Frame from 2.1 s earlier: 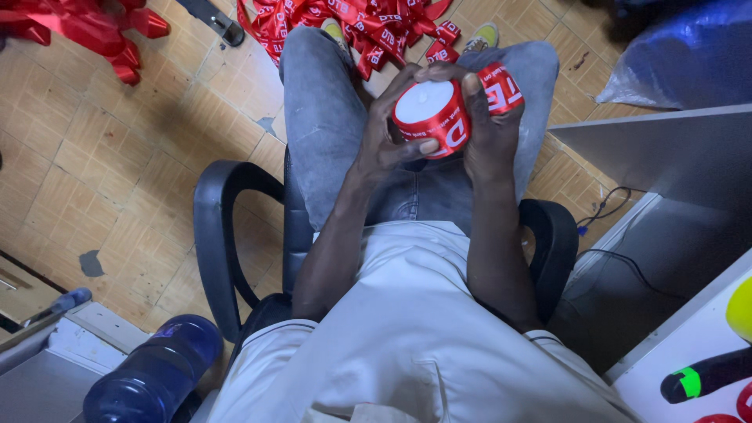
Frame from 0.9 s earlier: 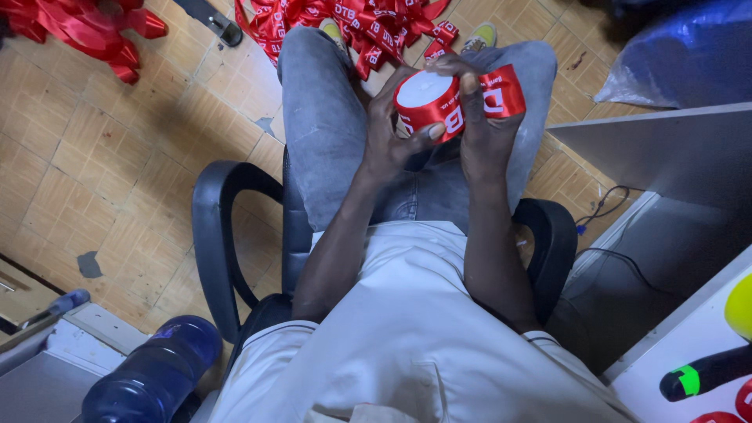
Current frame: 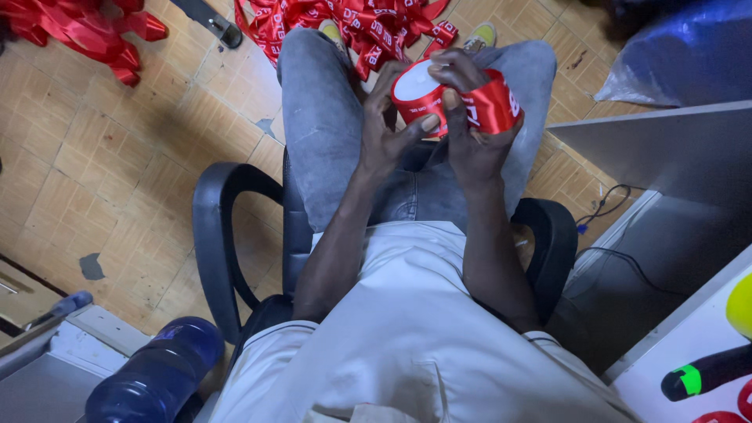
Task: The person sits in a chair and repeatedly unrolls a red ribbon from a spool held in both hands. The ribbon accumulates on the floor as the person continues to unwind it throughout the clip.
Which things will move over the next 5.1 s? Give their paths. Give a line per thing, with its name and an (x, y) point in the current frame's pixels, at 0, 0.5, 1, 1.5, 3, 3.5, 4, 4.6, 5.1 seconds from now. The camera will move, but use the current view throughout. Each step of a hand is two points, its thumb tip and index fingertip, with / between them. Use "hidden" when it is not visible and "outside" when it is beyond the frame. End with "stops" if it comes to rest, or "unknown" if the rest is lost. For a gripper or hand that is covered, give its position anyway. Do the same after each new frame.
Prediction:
red printed ribbon roll: (423, 96) (426, 97) (434, 95) (439, 106) (426, 117) (425, 113) (425, 102) stops
left hand: (436, 116)/(430, 72) (443, 118)/(437, 76) (444, 120)/(441, 76) (436, 131)/(442, 78) (422, 144)/(428, 80) (428, 136)/(431, 84) (438, 121)/(434, 77) stops
right hand: (451, 88)/(438, 71) (456, 94)/(480, 78) (463, 91)/(495, 82) (477, 81)/(479, 81) (459, 88)/(443, 80) (454, 86)/(448, 77) (452, 85)/(468, 74) (451, 92)/(474, 83) (455, 97)/(506, 96)

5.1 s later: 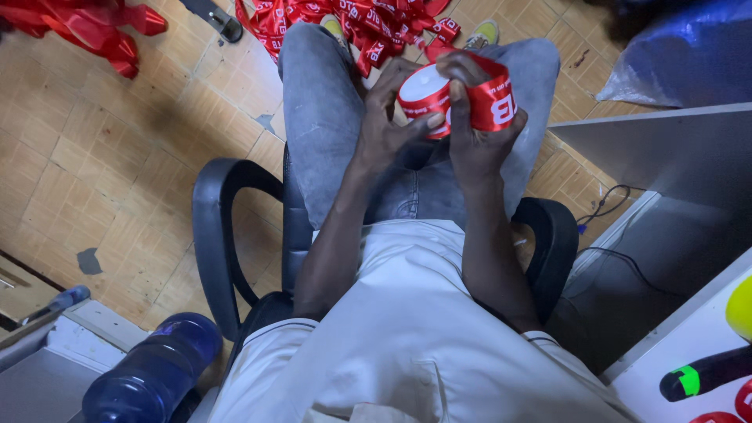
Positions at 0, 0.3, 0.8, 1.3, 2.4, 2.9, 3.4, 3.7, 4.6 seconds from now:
red printed ribbon roll: (428, 99) (431, 119) (426, 120) (433, 113) (428, 107) (430, 100) (435, 98) (430, 122) (430, 102)
left hand: (442, 118)/(437, 79) (424, 143)/(439, 81) (427, 146)/(438, 83) (439, 142)/(442, 81) (446, 141)/(438, 77) (450, 127)/(439, 72) (454, 130)/(443, 69) (431, 152)/(436, 84) (447, 136)/(437, 77)
right hand: (459, 95)/(509, 94) (465, 80)/(462, 69) (465, 88)/(462, 70) (467, 82)/(447, 78) (464, 92)/(445, 81) (462, 88)/(454, 76) (470, 95)/(463, 78) (469, 83)/(441, 87) (465, 85)/(453, 71)

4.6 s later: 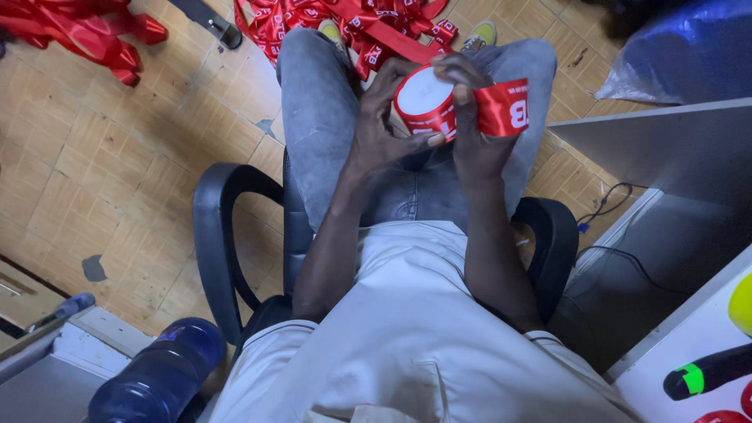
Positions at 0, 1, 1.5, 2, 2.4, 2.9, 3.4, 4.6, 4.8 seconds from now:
red printed ribbon roll: (427, 103) (430, 95) (432, 102) (428, 109) (456, 96) (428, 104) (405, 101) (420, 100) (424, 111)
left hand: (444, 137)/(434, 78) (447, 127)/(440, 73) (446, 135)/(439, 73) (442, 140)/(439, 74) (450, 141)/(444, 76) (459, 131)/(437, 73) (430, 122)/(421, 73) (445, 129)/(432, 74) (437, 142)/(428, 78)
right hand: (461, 86)/(449, 73) (458, 90)/(472, 75) (467, 84)/(459, 83) (465, 78)/(443, 78) (503, 77)/(493, 66) (466, 100)/(463, 83) (435, 111)/(424, 67) (454, 95)/(440, 79) (456, 90)/(442, 79)

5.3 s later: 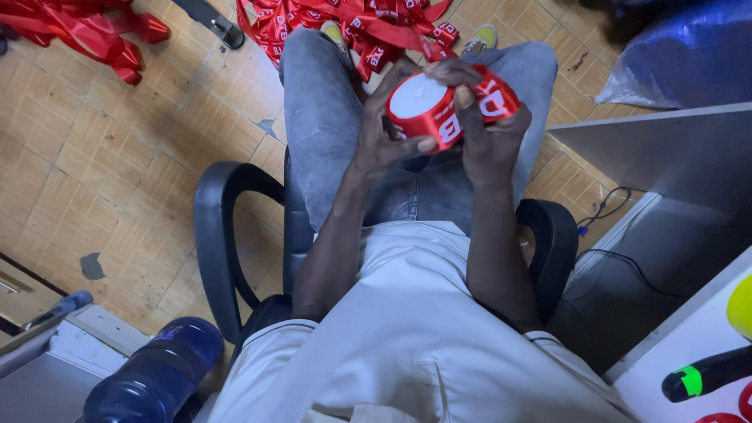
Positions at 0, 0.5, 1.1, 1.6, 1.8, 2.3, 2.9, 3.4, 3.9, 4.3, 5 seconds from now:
red printed ribbon roll: (424, 110) (420, 101) (423, 106) (423, 101) (425, 123) (428, 114) (426, 108) (417, 99) (397, 100) stops
left hand: (435, 140)/(431, 80) (437, 130)/(430, 79) (437, 137)/(431, 83) (440, 129)/(438, 86) (426, 151)/(433, 87) (438, 143)/(434, 81) (445, 138)/(436, 77) (436, 118)/(428, 71) (402, 111)/(412, 74) (405, 112)/(415, 76) (426, 112)/(402, 64)
right hand: (455, 94)/(453, 76) (450, 99)/(477, 77) (453, 91)/(444, 79) (457, 99)/(492, 99) (455, 90)/(432, 88) (455, 93)/(449, 85) (458, 89)/(437, 80) (475, 73)/(455, 85) (480, 78)/(471, 91) (555, 55)/(544, 73) (453, 118)/(423, 62)

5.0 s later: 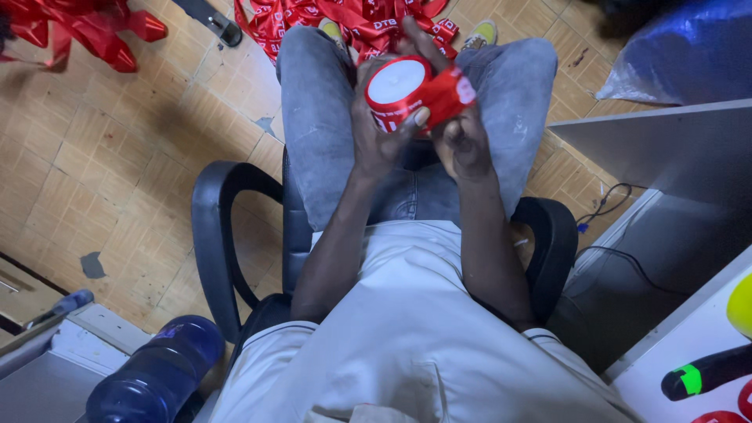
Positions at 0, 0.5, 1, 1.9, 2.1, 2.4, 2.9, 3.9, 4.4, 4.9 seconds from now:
red printed ribbon roll: (399, 93) (418, 104) (419, 110) (430, 110) (429, 94) (425, 107) (426, 113) (427, 110) (427, 98) (431, 96)
left hand: (426, 110)/(402, 62) (438, 126)/(429, 72) (427, 133)/(428, 71) (430, 131)/(436, 73) (441, 119)/(438, 71) (424, 129)/(432, 73) (423, 132)/(432, 81) (428, 128)/(432, 76) (440, 117)/(432, 84) (445, 117)/(439, 86)
right hand: (454, 116)/(423, 59) (452, 88)/(447, 67) (453, 83)/(438, 75) (470, 77)/(456, 70) (468, 82)/(478, 70) (463, 77)/(456, 68) (465, 83)/(462, 71) (465, 82)/(454, 66) (463, 84)/(461, 64) (465, 81)/(452, 68)

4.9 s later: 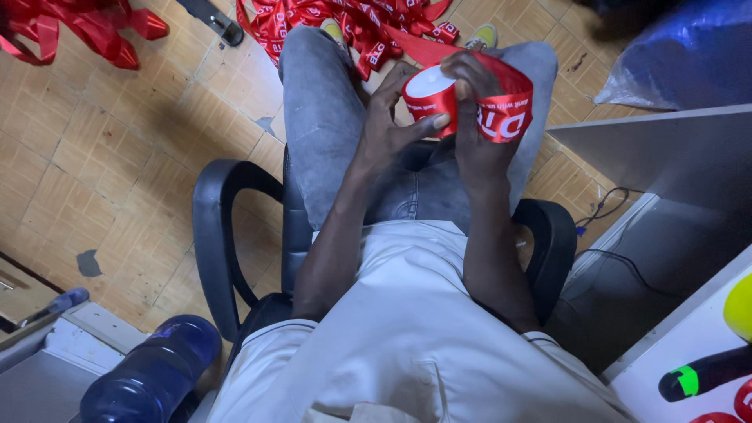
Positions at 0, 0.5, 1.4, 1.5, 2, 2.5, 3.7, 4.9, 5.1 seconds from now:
red printed ribbon roll: (432, 98) (443, 96) (419, 100) (418, 102) (435, 93) (443, 102) (437, 111) (424, 113) (434, 99)
left hand: (446, 118)/(440, 88) (445, 117)/(441, 84) (443, 113)/(429, 76) (440, 114)/(428, 78) (447, 110)/(438, 72) (440, 128)/(440, 72) (437, 135)/(443, 76) (433, 135)/(434, 74) (449, 122)/(438, 69)
right hand: (467, 83)/(454, 71) (469, 79)/(458, 69) (454, 94)/(436, 70) (451, 94)/(433, 71) (468, 79)/(458, 63) (479, 77)/(479, 65) (476, 84)/(457, 81) (459, 83)/(442, 79) (468, 85)/(454, 78)

